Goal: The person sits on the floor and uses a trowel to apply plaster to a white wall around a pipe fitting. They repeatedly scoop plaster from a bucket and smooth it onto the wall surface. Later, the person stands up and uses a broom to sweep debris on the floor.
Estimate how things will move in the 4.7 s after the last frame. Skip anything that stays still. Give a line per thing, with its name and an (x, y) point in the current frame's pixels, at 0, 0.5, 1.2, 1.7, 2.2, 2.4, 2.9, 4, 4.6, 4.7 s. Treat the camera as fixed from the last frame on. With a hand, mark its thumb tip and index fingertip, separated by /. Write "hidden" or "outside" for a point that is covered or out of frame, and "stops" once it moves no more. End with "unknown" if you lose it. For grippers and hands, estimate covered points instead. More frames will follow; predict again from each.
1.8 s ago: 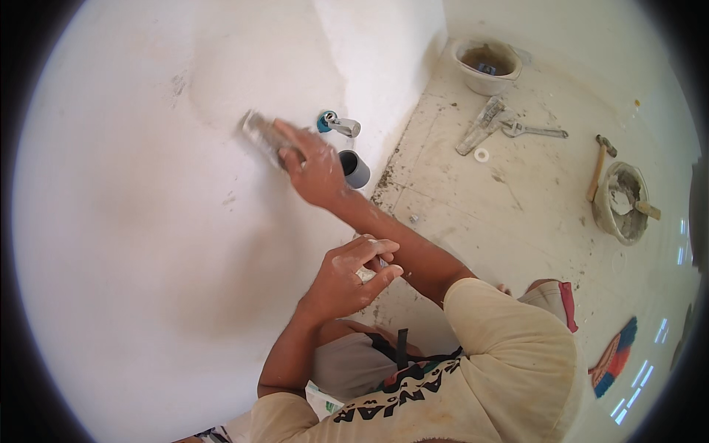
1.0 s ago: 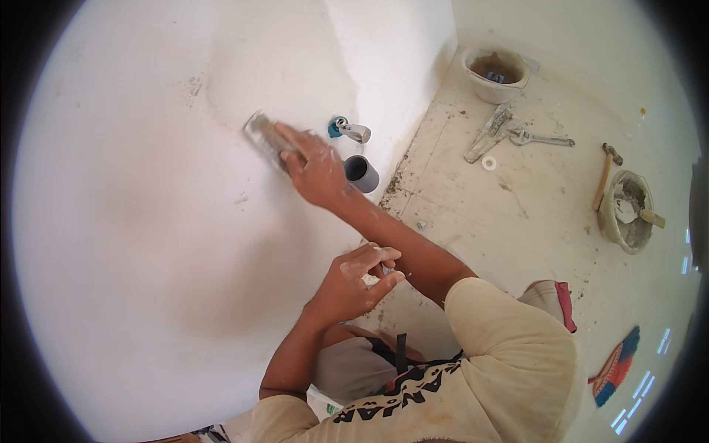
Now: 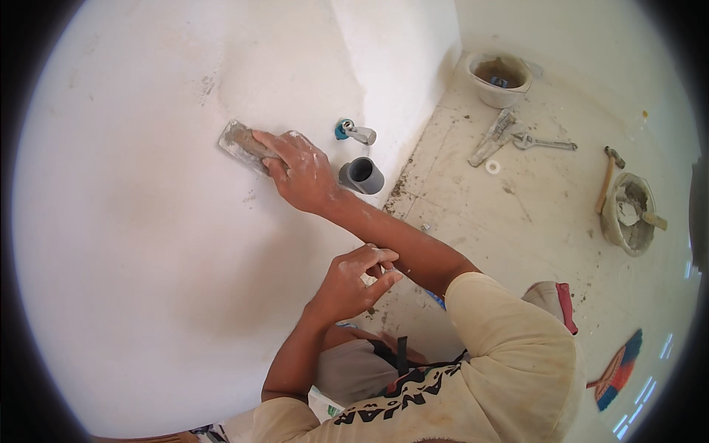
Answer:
small plastering trowel: (246, 146) (265, 105) (302, 60) (301, 81) (277, 92) (259, 121) (288, 76) (293, 73) (303, 81) (300, 84)
left hand: (396, 277)/(394, 257) (388, 277)/(384, 260) (390, 274)/(386, 256) (394, 266)/(391, 249) (406, 262)/(400, 246) (403, 262)/(397, 246) (399, 264)/(392, 249) (397, 259)/(390, 243) stops
right hand: (273, 155)/(264, 127) (282, 129)/(279, 100) (317, 81)/(319, 52) (313, 91)/(314, 64) (295, 110)/(289, 81) (283, 139)/(273, 111) (307, 89)/(306, 62) (308, 90)/(307, 59) (312, 92)/(315, 66) (309, 96)/(311, 69)

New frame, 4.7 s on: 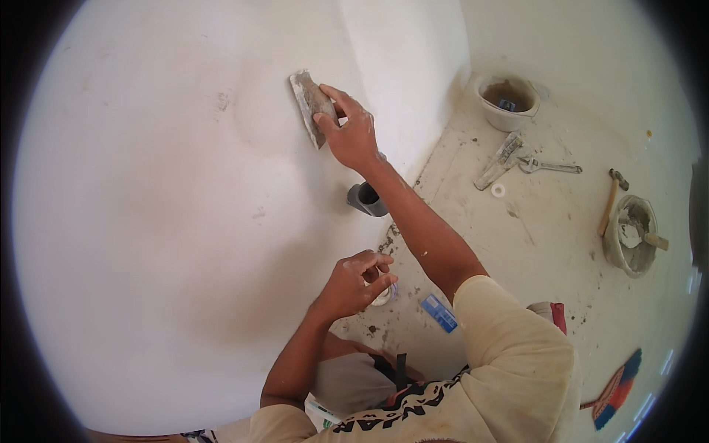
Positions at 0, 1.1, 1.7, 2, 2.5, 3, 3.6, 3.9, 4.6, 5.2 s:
small plastering trowel: (311, 105) (311, 102) (305, 105) (309, 97) (253, 125) (256, 126) (309, 60) (292, 82) (301, 75) (300, 99)
right hand: (319, 118)/(322, 91) (316, 112)/(323, 83) (313, 117)/(317, 89) (316, 107)/(321, 81) (273, 143)/(267, 113) (280, 147)/(269, 117) (321, 76)/(321, 48) (308, 96)/(306, 68) (316, 90)/(313, 62) (309, 109)/(310, 80)

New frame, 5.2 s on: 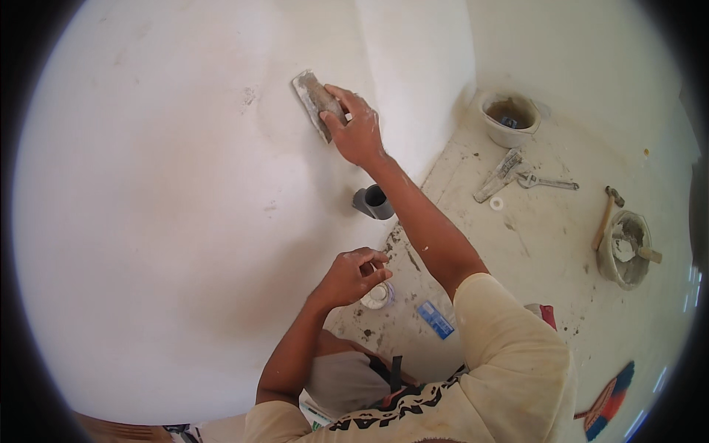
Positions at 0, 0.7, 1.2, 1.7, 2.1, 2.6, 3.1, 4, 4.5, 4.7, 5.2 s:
small plastering trowel: (317, 103) (278, 146) (348, 78) (354, 77) (359, 73) (508, 103) (626, 241) (628, 250) (626, 247) (630, 235) (432, 140)
left hand: (390, 274)/(383, 262) (385, 275)/(379, 263) (384, 275)/(378, 264) (384, 274)/(377, 262) (386, 272)/(382, 260) (385, 273)/(385, 257) (392, 273)/(394, 259) (408, 280)/(405, 260) (406, 280)/(402, 262) (405, 281)/(402, 263) (419, 282)/(416, 262)
right hand: (325, 114)/(328, 86) (299, 160)/(296, 131) (351, 91)/(361, 68) (355, 89)/(365, 68) (366, 85)/(374, 62) (497, 78)/(508, 58) (631, 235)/(636, 233) (630, 257)/(631, 257) (628, 254)/(630, 254) (630, 240)/(638, 238) (443, 156)/(430, 130)

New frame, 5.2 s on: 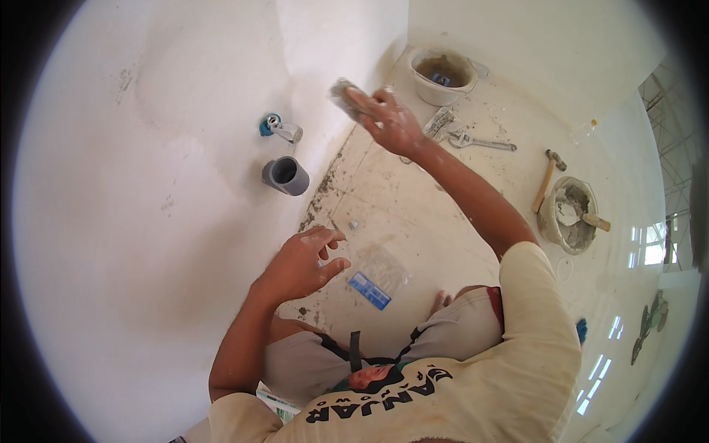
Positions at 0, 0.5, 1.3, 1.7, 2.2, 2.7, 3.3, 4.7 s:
small plastering trowel: (352, 101) (281, 98) (281, 101) (294, 90) (287, 96) (284, 96) (286, 100) (560, 180)
left hand: (345, 265)/(340, 242) (327, 294)/(324, 260) (314, 303)/(309, 267) (315, 301)/(310, 264) (316, 299)/(311, 262) (317, 300)/(312, 263) (316, 301)/(310, 264) (316, 287)/(313, 257)
right hand: (366, 118)/(350, 89) (301, 109)/(273, 98) (302, 111)/(274, 107) (314, 101)/(288, 94) (306, 108)/(276, 107) (302, 109)/(275, 104) (306, 111)/(280, 105) (564, 177)/(572, 178)

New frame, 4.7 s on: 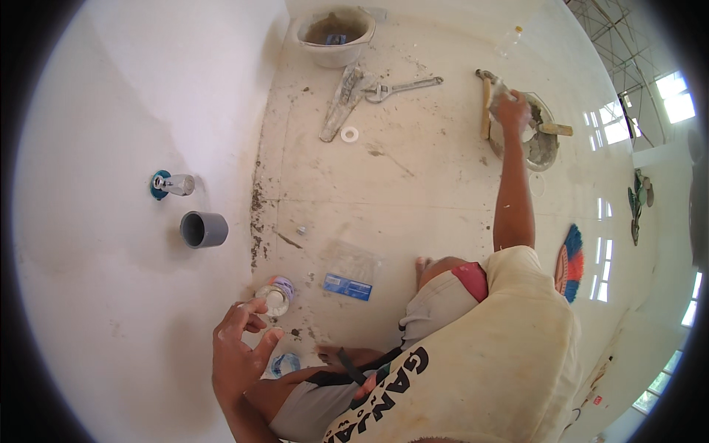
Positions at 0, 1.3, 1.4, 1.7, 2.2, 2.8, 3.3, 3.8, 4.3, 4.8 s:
small plastering trowel: (500, 97) (519, 130) stops
small can with white cap: (275, 297) (275, 294) (277, 297) (276, 297) (282, 307) (267, 360) (369, 122) (560, 35) (614, 81) (604, 66)
silver adjustable wrench: (402, 87) (396, 94) (396, 101) (397, 118) (417, 171) (580, 356) (610, 381) (537, 442) (593, 386) (635, 308)
left hand: (282, 333)/(264, 305) (293, 311)/(259, 285) (290, 310)/(257, 285) (287, 312)/(253, 287) (289, 326)/(259, 287) (287, 370)/(209, 268) (388, 142)/(324, 55) (565, 67)/outside (611, 114)/(552, 25) (603, 90)/(556, 28)
right hand: (502, 92)/(510, 90) (401, 93)/(396, 85) (400, 99)/(397, 90) (394, 122)/(392, 104) (420, 188)/(423, 180) (574, 371)/(564, 371) (598, 394)/(587, 393) outside (588, 404)/(576, 406) (636, 321)/(626, 329)

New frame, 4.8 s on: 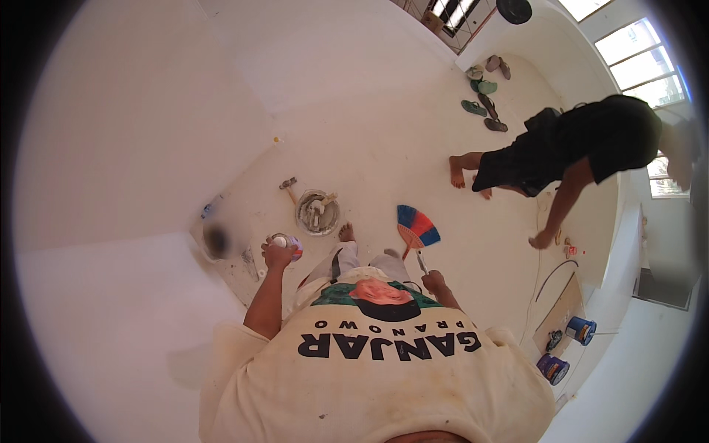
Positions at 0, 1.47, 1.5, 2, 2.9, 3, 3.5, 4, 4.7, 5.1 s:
small plastering trowel: (316, 216) (316, 216) (316, 216) (316, 216) (317, 198) (315, 184) (322, 142) stops
small can with white cap: (286, 247) (301, 136) (299, 136) (295, 140) stops
silver adjustable wrench: (424, 267) (368, 162) (367, 162) (366, 162) (368, 164) (368, 162) (368, 154) (364, 152) (360, 148) (367, 152)
plaster bucket with putty knife: (318, 213) (318, 213) (318, 213) (318, 213) (317, 190) (316, 176) (319, 137) stops
wooden-handled hammer: (291, 192) (291, 192) (291, 192) (291, 192) (291, 192) (291, 192) (291, 192) (288, 203) (319, 173) (319, 166)
left hand: (295, 248)/(266, 235) (310, 139)/(291, 135) (310, 139)/(291, 135) (296, 186)/(284, 189) (312, 197)/(310, 194) (309, 186)/(307, 183) (309, 152)/(308, 155) (293, 204)/(284, 208) (315, 168)/(312, 174) (336, 172)/(338, 178)
right hand: (425, 276)/(426, 279) (362, 163)/(363, 164) (362, 163)/(362, 164) (361, 164)/(362, 165) (361, 166)/(363, 166) (361, 164)/(362, 165) (362, 156)/(363, 157) (360, 155)/(360, 156) (356, 150)/(357, 151) (365, 157)/(365, 159)

